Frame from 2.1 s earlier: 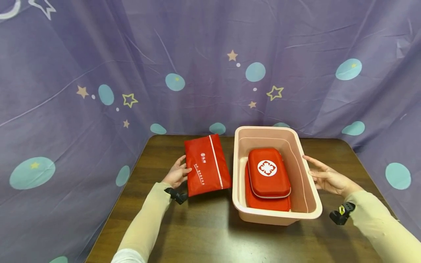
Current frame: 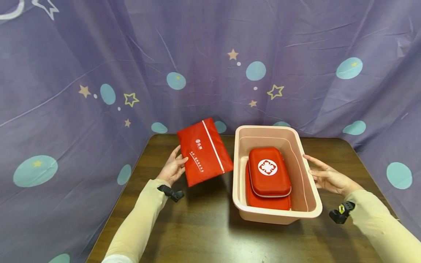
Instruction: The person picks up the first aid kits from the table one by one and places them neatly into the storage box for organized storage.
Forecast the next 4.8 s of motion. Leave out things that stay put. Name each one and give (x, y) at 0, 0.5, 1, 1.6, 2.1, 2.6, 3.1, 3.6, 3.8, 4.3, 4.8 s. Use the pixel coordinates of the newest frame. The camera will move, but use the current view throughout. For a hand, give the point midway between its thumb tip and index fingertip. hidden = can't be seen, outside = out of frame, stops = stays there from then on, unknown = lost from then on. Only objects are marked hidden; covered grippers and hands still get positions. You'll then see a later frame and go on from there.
flat red zippered first aid pouch: (204, 152) (200, 149) (204, 145) (211, 142) (218, 141) (229, 141) (235, 141) (244, 142) (247, 142) (260, 144) (267, 149)
left hand: (180, 151) (174, 149) (178, 144) (184, 140) (191, 139) (200, 137) (206, 136) (216, 135) (219, 135) (231, 135) (240, 137)

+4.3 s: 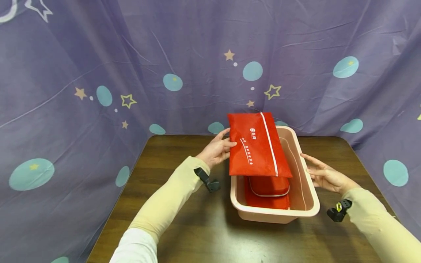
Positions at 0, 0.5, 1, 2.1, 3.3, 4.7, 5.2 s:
flat red zippered first aid pouch: (257, 145) (265, 149) (270, 156) (273, 164) (272, 170) (269, 175) (269, 175)
left hand: (228, 135) (237, 138) (246, 142) (250, 152) (252, 152) (236, 148) (228, 149)

